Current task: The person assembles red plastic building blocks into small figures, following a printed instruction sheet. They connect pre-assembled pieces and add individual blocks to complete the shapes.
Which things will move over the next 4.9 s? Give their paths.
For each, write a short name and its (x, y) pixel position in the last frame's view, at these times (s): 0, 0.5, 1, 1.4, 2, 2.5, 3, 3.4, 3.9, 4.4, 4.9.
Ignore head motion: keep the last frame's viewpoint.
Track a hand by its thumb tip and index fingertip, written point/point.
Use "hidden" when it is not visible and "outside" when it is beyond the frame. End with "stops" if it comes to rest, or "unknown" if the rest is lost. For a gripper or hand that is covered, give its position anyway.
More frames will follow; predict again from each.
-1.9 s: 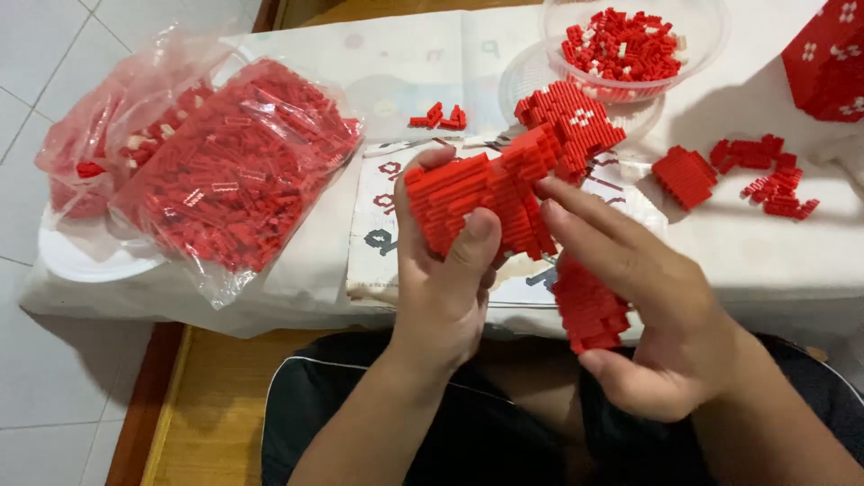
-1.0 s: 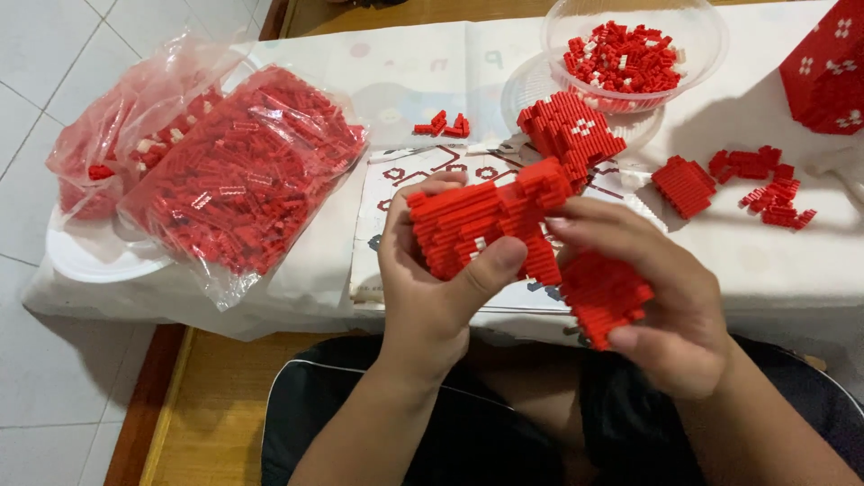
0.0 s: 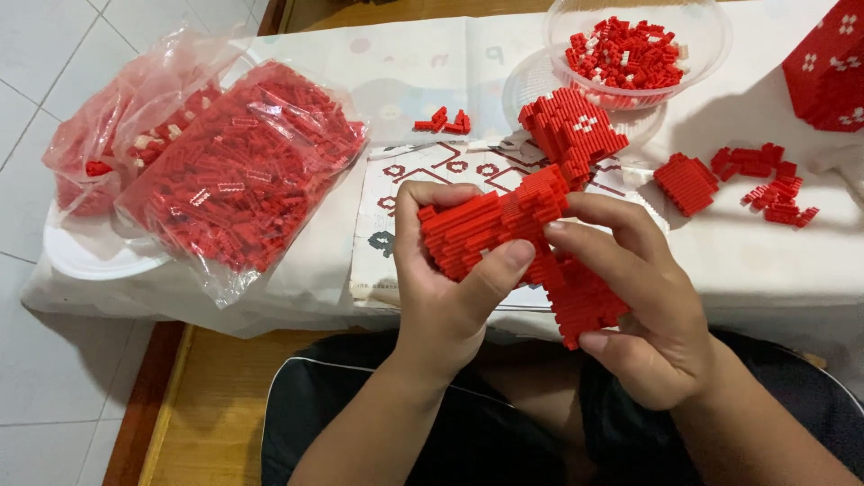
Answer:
red block figure with white flower marks: (489, 235) (462, 213) (466, 220) (456, 202) (453, 183) (466, 191) (464, 191) (474, 185) (476, 184) (486, 190) (484, 183)
small red block sub-assembly: (585, 300) (588, 243) (582, 228) (552, 236) (533, 234) (530, 228) (522, 235) (521, 240) (523, 243) (527, 252) (526, 241)
left hand: (519, 247)/(467, 207) (476, 210)/(449, 178) (495, 240)/(454, 182) (476, 234)/(416, 159) (441, 193)/(416, 129) (468, 196)/(431, 124) (467, 205)/(438, 142) (477, 210)/(445, 135) (474, 217)/(454, 135) (485, 223)/(466, 141) (427, 196)/(447, 126)
right hand: (590, 335)/(559, 230) (576, 281)/(600, 198) (567, 266)/(605, 184) (553, 273)/(543, 178) (544, 261)/(522, 190) (546, 253)/(538, 199) (524, 266)/(518, 206) (519, 269)/(518, 202) (519, 271)/(512, 201) (522, 281)/(518, 214) (527, 267)/(513, 208)

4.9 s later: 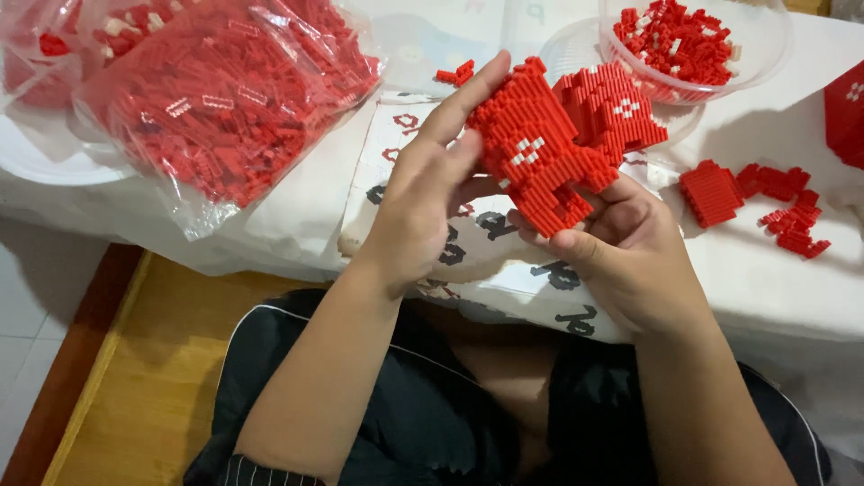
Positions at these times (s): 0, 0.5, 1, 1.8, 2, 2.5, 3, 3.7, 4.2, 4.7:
red block figure with white flower marks: (532, 135) (520, 131) (515, 148) (527, 188) (529, 197) (525, 183) (533, 192) (530, 182) (511, 181) (506, 177)
small red block sub-assembly: (558, 209) (575, 183) (583, 186) (606, 190) (607, 208) (631, 230) (602, 227) (594, 239) (576, 229) (588, 226)
left hand: (477, 133)/(505, 60) (502, 144)/(494, 100) (517, 166)/(484, 81) (537, 198)/(568, 129) (530, 211)/(575, 153) (543, 254)/(542, 113) (537, 228)/(556, 133) (508, 217)/(532, 148) (484, 214)/(512, 156) (483, 212)/(501, 151)
right hand: (556, 237)/(547, 172) (610, 184)/(543, 177) (628, 178)/(541, 174) (573, 264)/(624, 138) (575, 255)/(621, 159) (639, 240)/(623, 192) (620, 218)/(590, 199) (624, 191)/(574, 205) (619, 214)/(558, 271) (649, 210)/(552, 256)

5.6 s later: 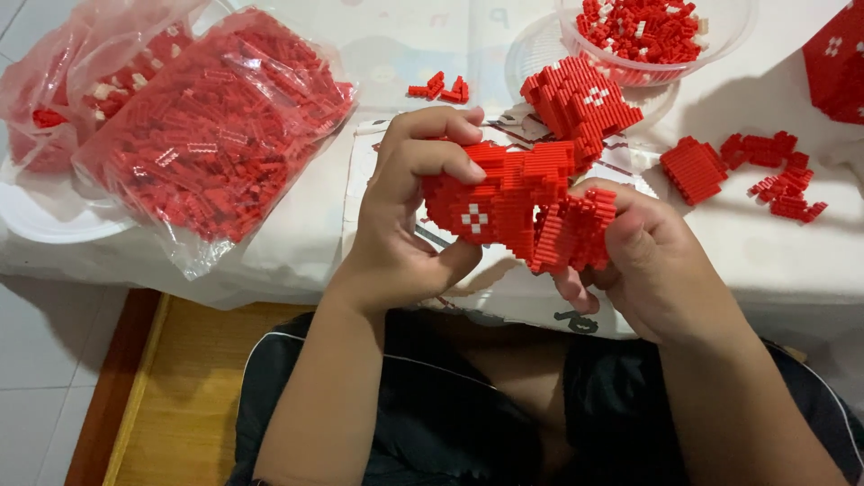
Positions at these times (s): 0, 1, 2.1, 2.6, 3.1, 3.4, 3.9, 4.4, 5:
red block figure with white flower marks: (491, 200) (469, 193) (481, 192) (489, 196) (507, 220) (511, 229) (515, 231) (546, 158) (526, 154)
small red block sub-assembly: (574, 231) (567, 239) (571, 207) (579, 199) (595, 221) (590, 229) (593, 234) (567, 220) (548, 219)
left hand: (492, 228)/(474, 173) (469, 231)/(453, 163) (478, 200)/(475, 153) (487, 203)/(504, 157) (517, 227)/(546, 157) (520, 234)/(553, 181) (524, 236)/(550, 187) (544, 252)/(512, 101) (513, 228)/(505, 113)
right hand: (628, 217)/(561, 242) (559, 297)/(564, 194) (563, 240)/(587, 194) (573, 241)/(617, 143) (587, 265)/(617, 183) (566, 275)/(582, 179) (568, 279)/(585, 181) (588, 188)/(557, 193) (578, 198)/(546, 196)

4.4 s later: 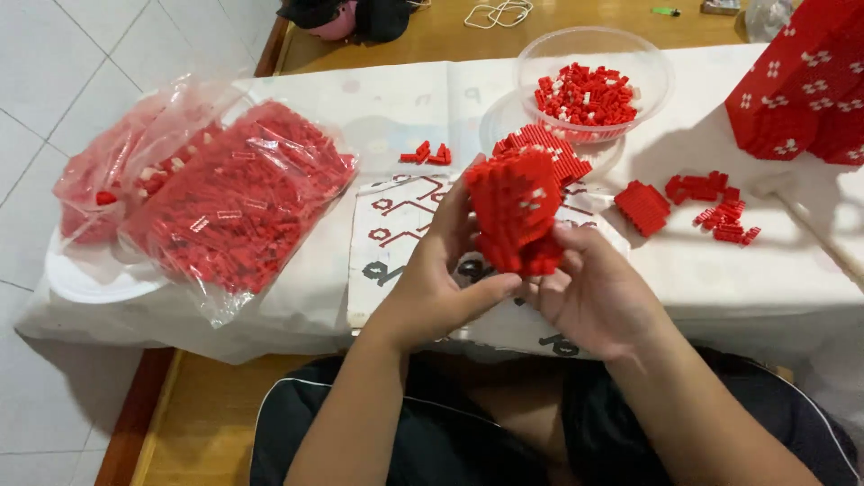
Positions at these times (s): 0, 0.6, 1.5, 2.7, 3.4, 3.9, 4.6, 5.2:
red block figure with white flower marks: (514, 205) (499, 203) (512, 205) (545, 214) (432, 190) (443, 193) (440, 191) (432, 168)
small red block sub-assembly: (537, 254) (523, 254) (531, 257) (571, 265) (446, 239) (448, 243) (453, 239) hidden
small red block sub-assembly: (643, 207) (643, 207) (643, 207) (643, 207) (643, 207) (642, 206) (642, 205) (608, 213)
left hand: (517, 279)/(481, 164) (490, 261)/(479, 172) (490, 267)/(480, 174) (541, 258)/(504, 179) (436, 199)/(398, 167) (427, 197)/(407, 158) (443, 196)/(409, 144) (448, 198)/(377, 132)
right hand: (553, 227)/(530, 233) (548, 236)/(522, 236) (549, 242)/(518, 252) (560, 218)/(537, 224) (555, 224)/(543, 242) (607, 225)/(590, 234) (628, 237)/(651, 182) (603, 244)/(596, 189)

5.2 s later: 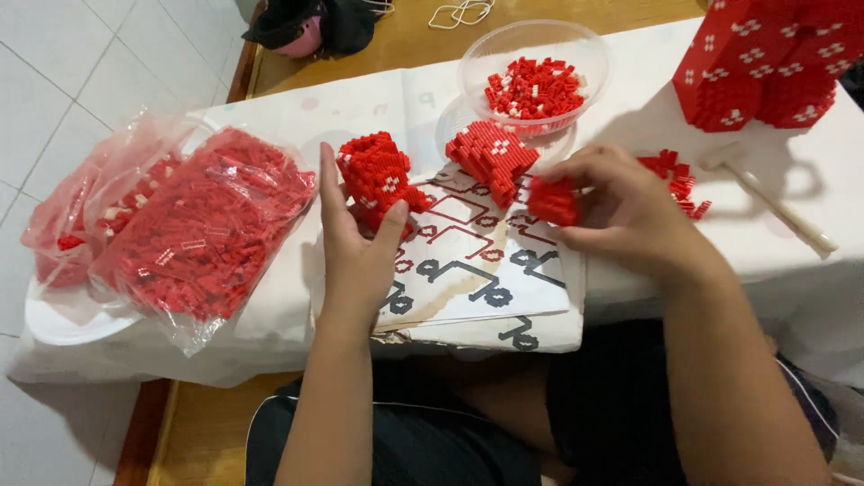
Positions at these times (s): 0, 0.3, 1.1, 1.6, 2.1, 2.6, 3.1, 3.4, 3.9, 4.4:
red block figure with white flower marks: (378, 175) (405, 181) stops
taller red block figure with white flower marks: (491, 157) (491, 157) (516, 162) (507, 184) (461, 208) (442, 268) (458, 294) (461, 298) (466, 303) (470, 304)
small red block sub-assembly: (555, 201) (561, 199) (635, 178) (608, 166) (571, 200) (544, 264) (552, 296) (550, 300) (549, 308) (546, 307)
left hand: (397, 203)/(321, 147) (406, 193)/(369, 161) (544, 150)/(505, 121) (494, 180)/(480, 124) (449, 219)/(421, 177) (473, 311)/(375, 197) (503, 362)/(429, 253) (516, 364)/(431, 257) (523, 370)/(439, 258) (528, 369)/(444, 260)
right hand: (555, 232)/(542, 179) (580, 223)/(566, 157) (638, 184)/(656, 111) (604, 178)/(601, 145) (582, 207)/(562, 173) (567, 238)/(553, 224) (577, 255)/(559, 249) (580, 256)/(557, 253) (570, 276)/(543, 248) (568, 269)/(508, 262)

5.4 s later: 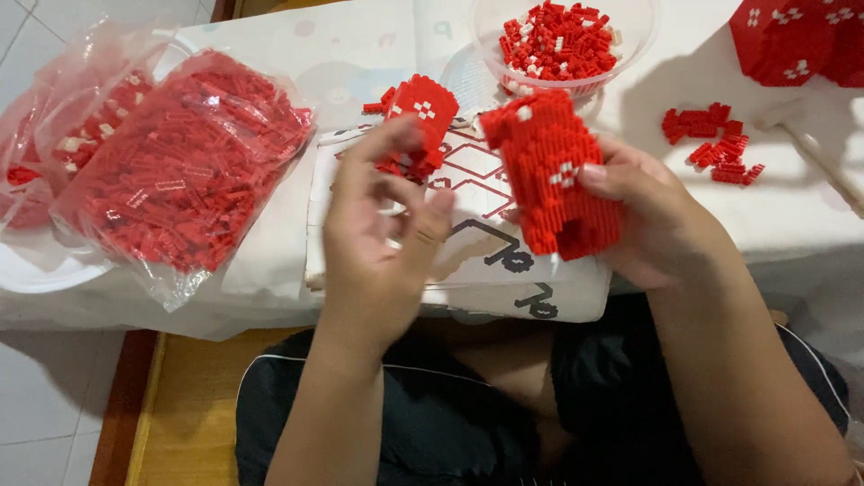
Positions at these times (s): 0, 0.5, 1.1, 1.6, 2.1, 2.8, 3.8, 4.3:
red block figure with white flower marks: (419, 121) (419, 121) (407, 109) (430, 134) (444, 146) (472, 158) stops
taller red block figure with white flower marks: (547, 169) (588, 122) (580, 107) (585, 123) (573, 130) (554, 143) stops
small red block sub-assembly: (591, 224) (621, 171) hidden hidden hidden hidden hidden hidden
left hand: (450, 195)/(415, 127) (345, 137)/(376, 116) (370, 130)/(350, 105) (418, 176)/(393, 105) (433, 184)/(406, 104) (446, 202)/(434, 104) (431, 184)/(432, 100) (430, 182)/(434, 101)
right hand: (582, 176)/(528, 135) (622, 116)/(595, 123) (608, 96)/(602, 106) (614, 120)/(593, 121) (597, 125)/(578, 110) (587, 139)/(559, 113) (593, 131)/(556, 112) (594, 127)/(556, 116)

